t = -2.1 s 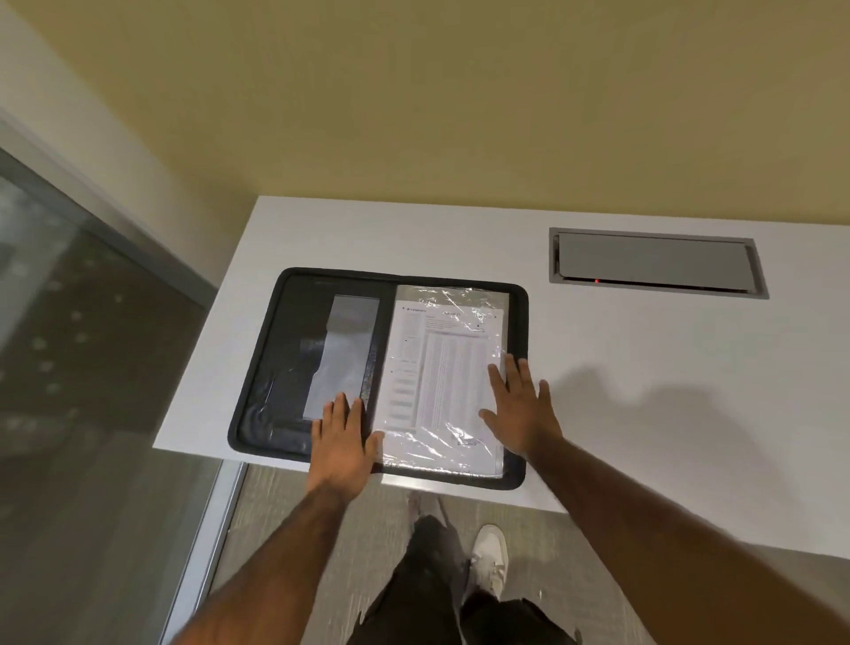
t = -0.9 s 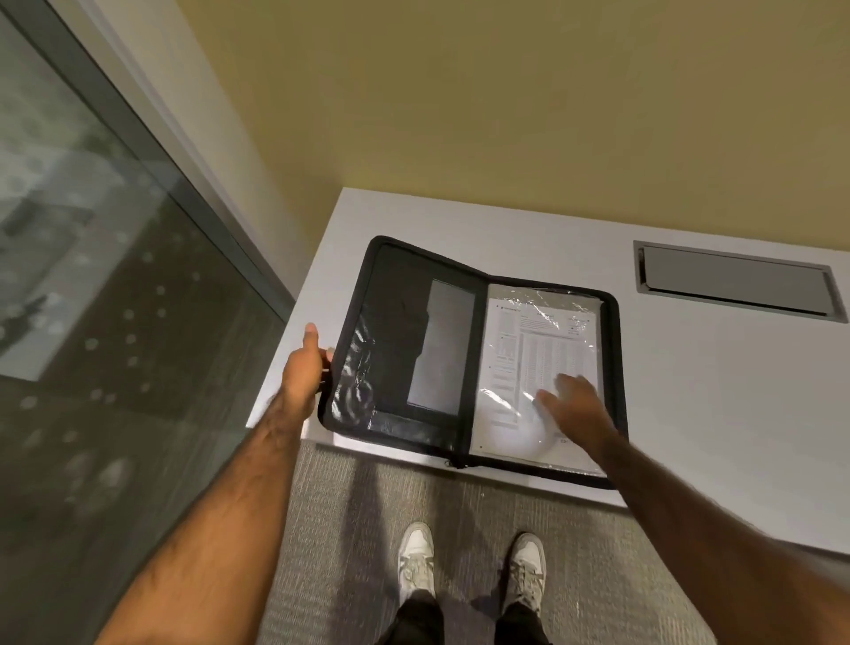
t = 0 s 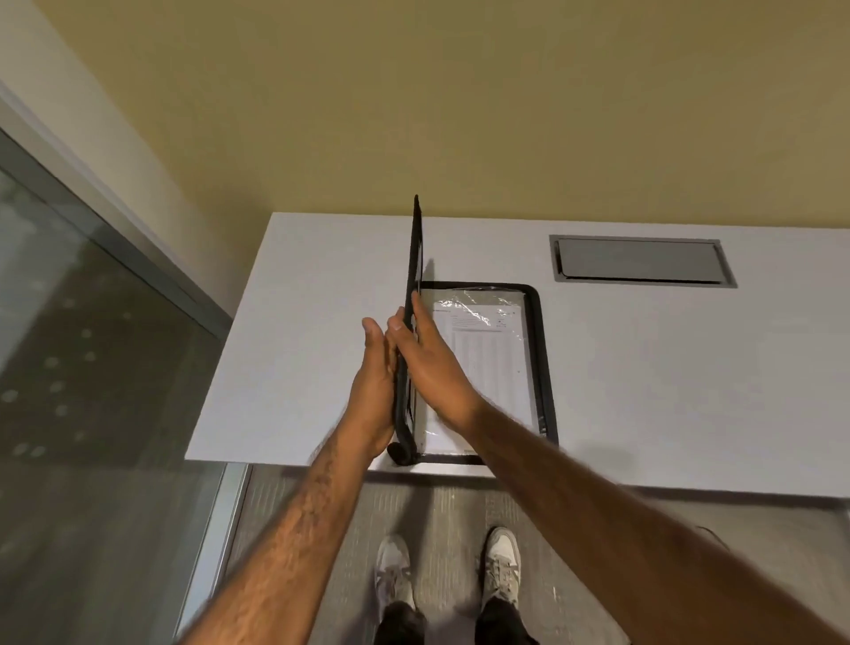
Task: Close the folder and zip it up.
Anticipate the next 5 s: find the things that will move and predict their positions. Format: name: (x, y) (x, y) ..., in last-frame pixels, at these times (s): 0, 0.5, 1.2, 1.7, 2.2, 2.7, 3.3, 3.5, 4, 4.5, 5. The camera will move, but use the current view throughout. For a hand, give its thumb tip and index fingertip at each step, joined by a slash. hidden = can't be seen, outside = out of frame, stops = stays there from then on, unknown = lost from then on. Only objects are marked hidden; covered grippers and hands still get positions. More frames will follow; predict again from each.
black zip portfolio folder with blue stripe: (462, 362) (489, 356) (488, 369) stops
left hand: (393, 319)/(422, 317) (519, 363)/(529, 371) (387, 455)/(403, 448) (402, 474)/(406, 477) (399, 474)/(409, 478) (397, 468)/(399, 474) (393, 463)/(393, 469) (393, 461)/(396, 469) (390, 461)/(397, 467) (403, 461)/(408, 469) (409, 459)/(411, 468)
right hand: (399, 320)/(415, 291) (535, 366)/(535, 350) (553, 404)/(555, 390) (403, 487)/(414, 490) (401, 475)/(410, 488) (422, 476)/(424, 482) (484, 471)/(482, 487) (509, 475)/(505, 490) (572, 468)/(570, 472) (580, 434)/(572, 427) (574, 389)/(569, 379)

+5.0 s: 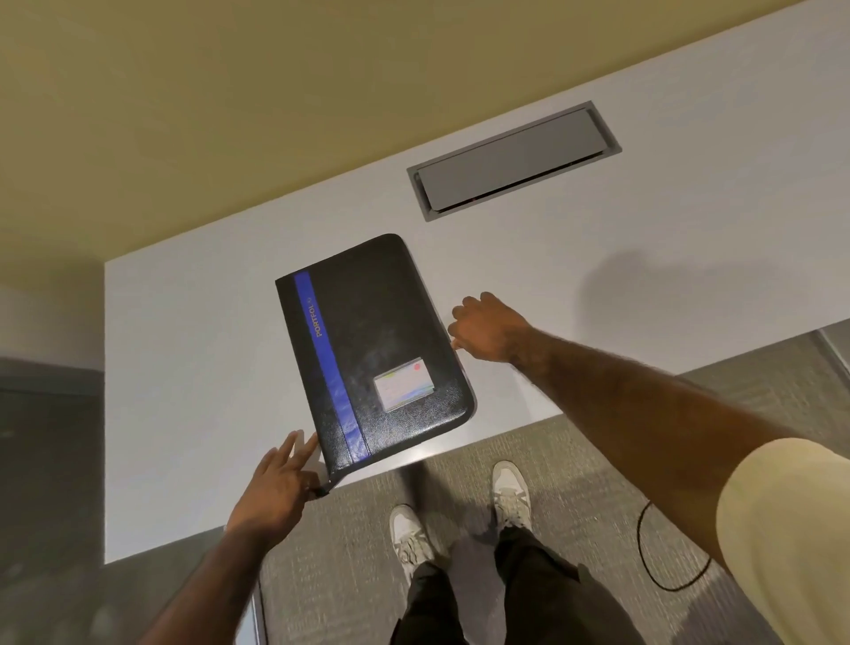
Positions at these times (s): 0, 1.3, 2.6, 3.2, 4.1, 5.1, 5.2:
left hand: (315, 483)/(326, 487) (458, 338)/(451, 331) (396, 231)/(391, 221) (381, 230)/(392, 232) (359, 225)/(366, 228) (274, 266)/(280, 267) (272, 271)/(282, 273)
right hand: (465, 339)/(460, 329) (461, 372)/(454, 372) (468, 385)/(466, 383) (397, 252)/(406, 237) (392, 243)/(392, 237) (410, 239)/(420, 240) (409, 240)/(416, 239)

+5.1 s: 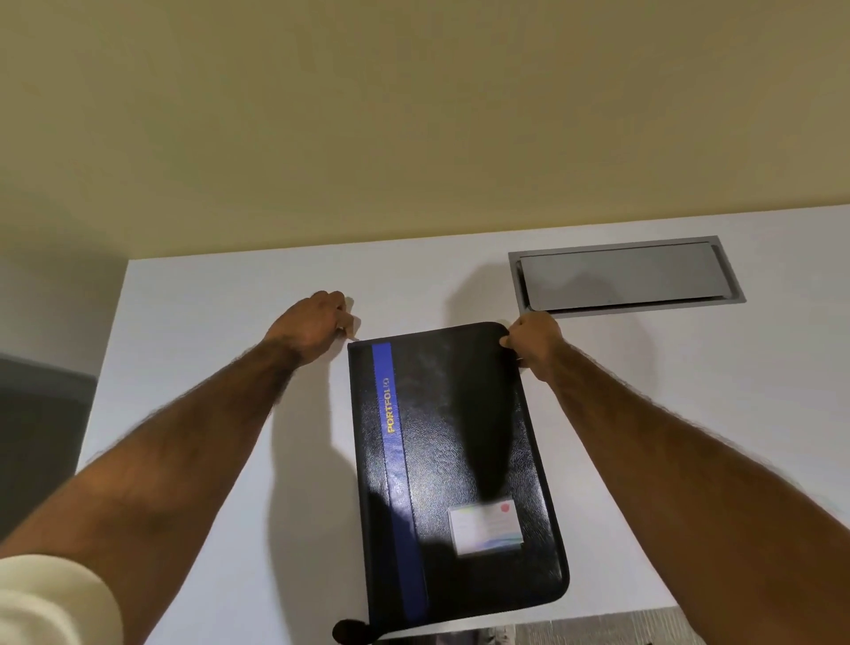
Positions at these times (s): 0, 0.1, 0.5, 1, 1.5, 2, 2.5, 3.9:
black zip portfolio folder with blue stripe: (452, 465) (453, 466) (451, 470) (455, 475) (458, 432) (445, 355) stops
left hand: (340, 330)/(345, 331) (337, 335)/(345, 338) (360, 411)/(358, 399) (374, 482)/(381, 469) (372, 427)/(372, 403) (365, 350)/(370, 332) (368, 351)/(374, 334) (440, 366)/(410, 327)
right hand: (502, 339)/(512, 341) (502, 339)/(508, 339) (519, 385)/(520, 385) (527, 452)/(519, 440) (534, 408)/(527, 387) (518, 340)/(516, 325) (517, 331)/(515, 317) (468, 358)/(483, 319)

